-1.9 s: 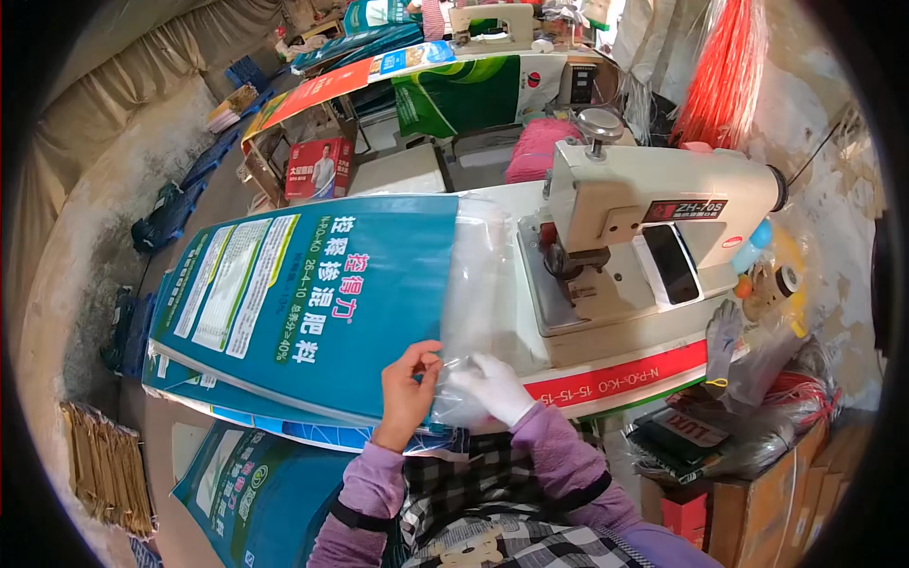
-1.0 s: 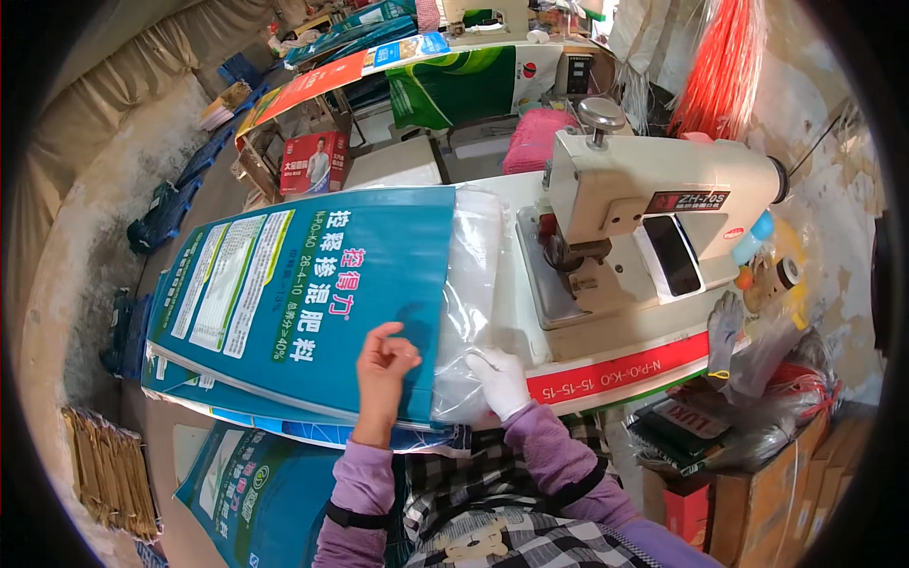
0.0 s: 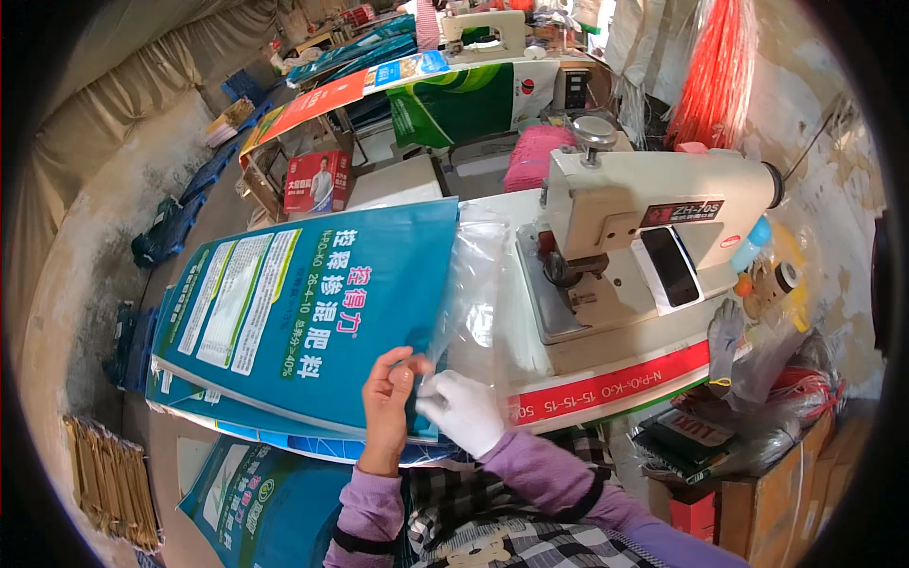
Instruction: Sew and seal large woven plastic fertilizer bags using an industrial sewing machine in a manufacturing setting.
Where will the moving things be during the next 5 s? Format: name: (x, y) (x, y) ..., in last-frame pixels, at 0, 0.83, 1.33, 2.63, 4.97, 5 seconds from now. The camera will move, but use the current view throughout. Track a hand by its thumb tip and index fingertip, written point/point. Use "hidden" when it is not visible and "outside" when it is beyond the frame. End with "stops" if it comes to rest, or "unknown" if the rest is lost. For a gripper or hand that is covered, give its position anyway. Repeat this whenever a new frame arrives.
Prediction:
teal fertilizer bag with clear liner: (310, 305) (291, 310) (304, 343) (317, 342) (395, 345) (413, 357)
left hand: (415, 373)/(403, 349) (382, 418)/(375, 413) (348, 491)/(352, 479) (331, 480)/(325, 486) (454, 240)/(472, 233) (480, 250)/(499, 246)
right hand: (416, 408)/(429, 392) (406, 404)/(414, 403) (412, 364)/(410, 353) (450, 304)/(453, 297) (546, 418)/(536, 412) (561, 421)/(550, 418)

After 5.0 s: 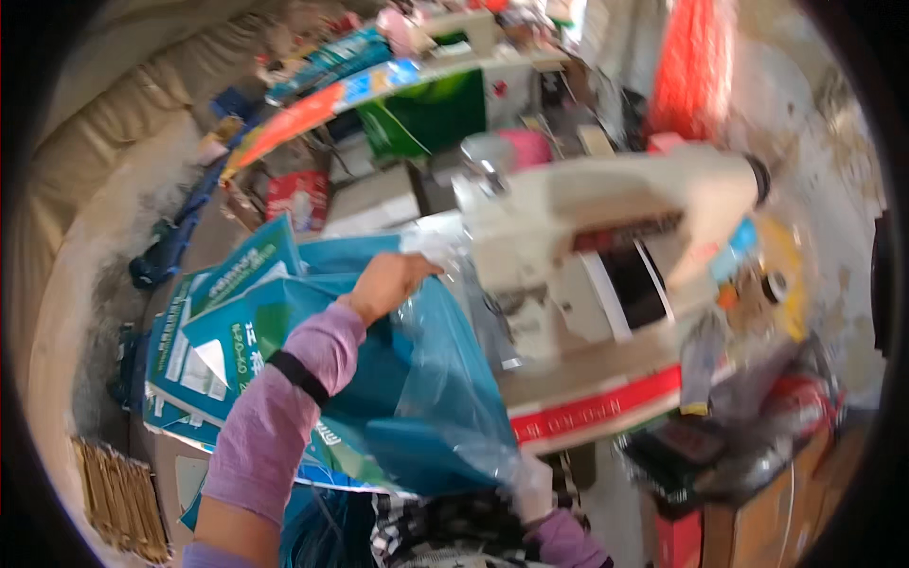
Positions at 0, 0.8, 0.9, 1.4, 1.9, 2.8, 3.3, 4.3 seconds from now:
teal fertilizer bag with clear liner: (348, 390) (384, 387) (390, 374) (357, 247) (358, 315) (361, 342) (368, 338) (339, 356)
left hand: (414, 280)/(433, 275) (459, 313)/(475, 315) (469, 306)/(482, 295) (391, 363)/(414, 349) (433, 462)/(439, 439) (437, 489)/(428, 471) (442, 520)/(446, 507) (381, 514)/(403, 493)
right hand: (506, 453)/(499, 448) (526, 482)/(522, 476) (521, 460)/(521, 449) (483, 384)/(476, 366) (458, 402)/(458, 374) (458, 486)/(468, 448) (462, 433)/(480, 396) (470, 463)/(473, 433)

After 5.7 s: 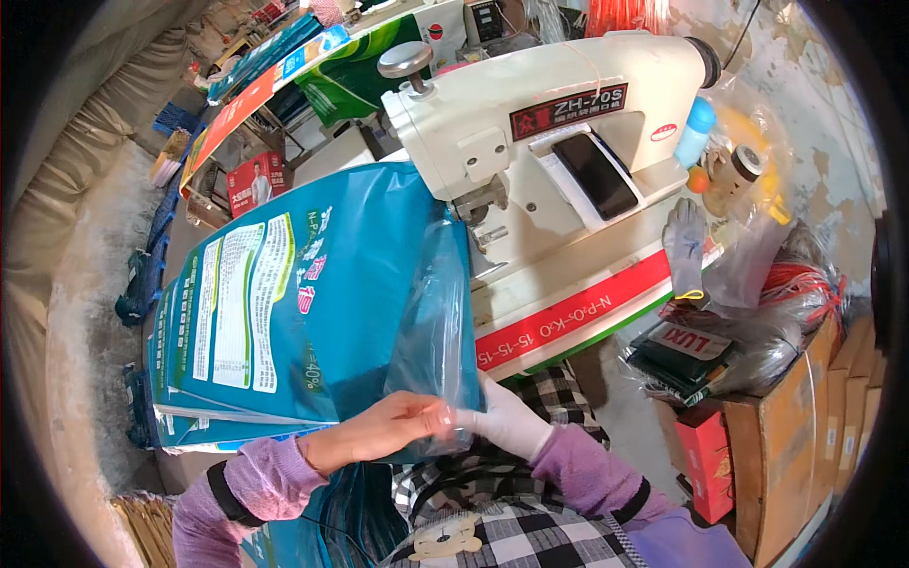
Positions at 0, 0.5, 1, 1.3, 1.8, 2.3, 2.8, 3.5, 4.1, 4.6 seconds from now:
teal fertilizer bag with clear liner: (320, 305) (317, 298) (327, 325) (320, 315) (309, 278) (303, 287) (243, 267) (267, 349) (296, 352) (303, 338)
left hand: (458, 420)/(447, 432) (466, 384)/(470, 378) (488, 473)/(491, 462) (510, 482)/(502, 462) (439, 391)/(444, 380) (181, 268)/(185, 228) (121, 245)/(123, 242) (405, 290)/(384, 257) (406, 269)/(404, 250) (443, 284)/(442, 281)
right hand: (446, 416)/(452, 369) (466, 426)/(459, 395) (499, 362)/(520, 322) (488, 337)/(496, 282) (465, 279)/(470, 236) (470, 315)/(481, 273) (436, 381)/(435, 342) (485, 416)/(490, 411) (474, 421)/(504, 426) (494, 297)/(496, 283)

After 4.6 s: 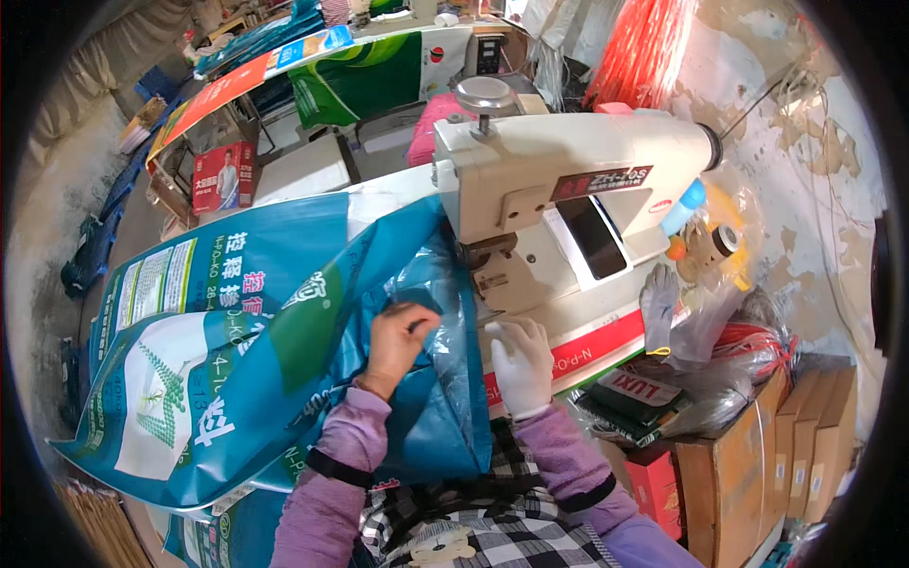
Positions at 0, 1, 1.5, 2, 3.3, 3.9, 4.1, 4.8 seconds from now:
teal fertilizer bag with clear liner: (277, 362) (263, 369) (267, 372) (277, 379) (237, 331) (189, 412) (180, 414) (161, 553)
left hand: (432, 323)/(432, 319) (393, 344)/(412, 325) (456, 332)/(451, 327) (454, 323)/(439, 293) (168, 444)/(159, 417) (302, 509)/(302, 511) (279, 508)/(283, 506) unknown
right hand: (489, 343)/(494, 329) (437, 374)/(442, 363) (505, 380)/(498, 357) (451, 479)/(457, 464) (393, 458)/(380, 453) (320, 294)/(314, 273) (324, 290)/(313, 262) (228, 426)/(220, 436)

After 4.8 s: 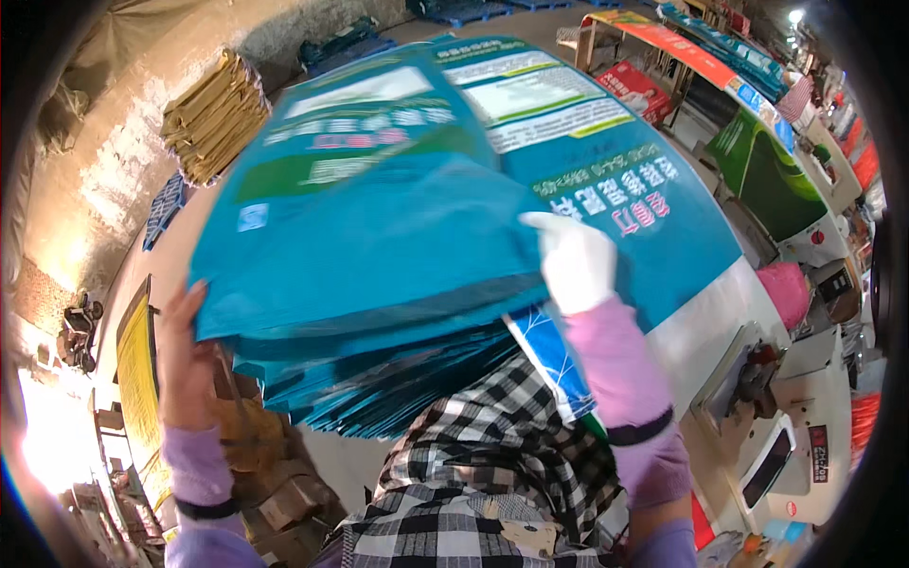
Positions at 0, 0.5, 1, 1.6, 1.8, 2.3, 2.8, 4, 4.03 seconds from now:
teal fertilizer bag with clear liner: (362, 185) (341, 287) (361, 277) (385, 271) (431, 269) (431, 269) (431, 269) (367, 256) (367, 255)
left hand: (200, 284)/(204, 269) (310, 398)/(310, 391) (307, 392)/(301, 380) (316, 415)/(323, 417) (404, 364)/(411, 367) (531, 359)/(528, 360) (361, 338)/(367, 344) (342, 415)/(338, 399) (343, 416)/(339, 399)
right hand: (552, 233)/(531, 225) (499, 333)/(500, 331) (456, 410)/(447, 392) (471, 382)/(472, 378) (437, 362)/(438, 356) outside outside (483, 396)/(483, 395) (482, 397)/(483, 396)

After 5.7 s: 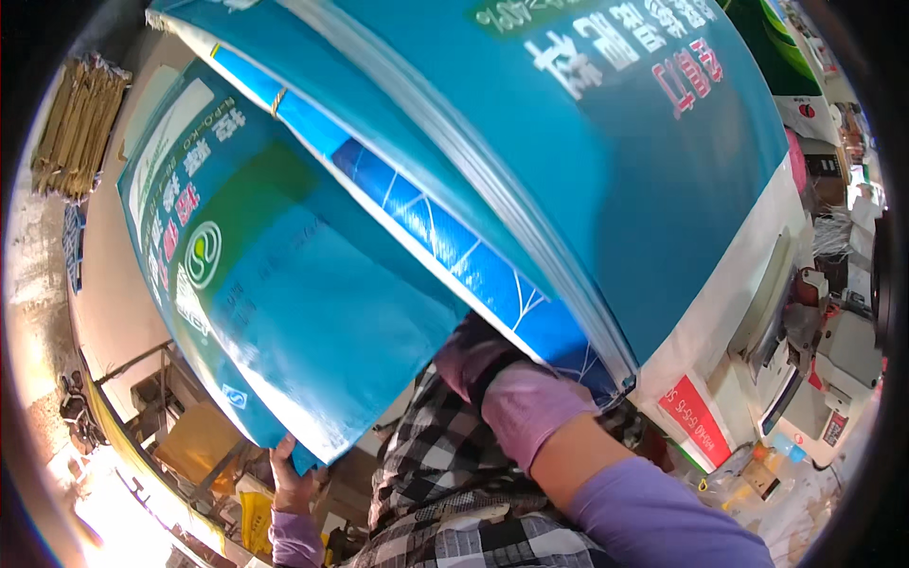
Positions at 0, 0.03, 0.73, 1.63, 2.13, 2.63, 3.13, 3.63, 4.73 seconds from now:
teal fertilizer bag with clear liner: (249, 263) (246, 259) (195, 244) stops
teal fertilizer bag with clear liner: (582, 71) (582, 71) (582, 71) (582, 71) (582, 71) (582, 71) outside (532, 6) outside
dark brown plywood board: hidden hidden hidden (289, 385) (330, 362) (365, 360) (441, 505) (441, 505) hidden
left hand: (286, 441)/(288, 418) (286, 442)/(288, 418) (274, 414)/(283, 412) (302, 391)/(297, 370) (313, 391)/(311, 381) (289, 370)/(293, 358) (330, 332)/(345, 307) (682, 311)/(702, 299) (700, 284)/(721, 271)
right hand: (431, 341)/(432, 330) (431, 343)/(432, 332) (406, 364)/(403, 350) (389, 380)/(342, 370) (438, 354)/(396, 330) (423, 378)/(412, 356) (659, 252)/(665, 249) (565, 381)/(569, 365) (691, 288)/(673, 272)

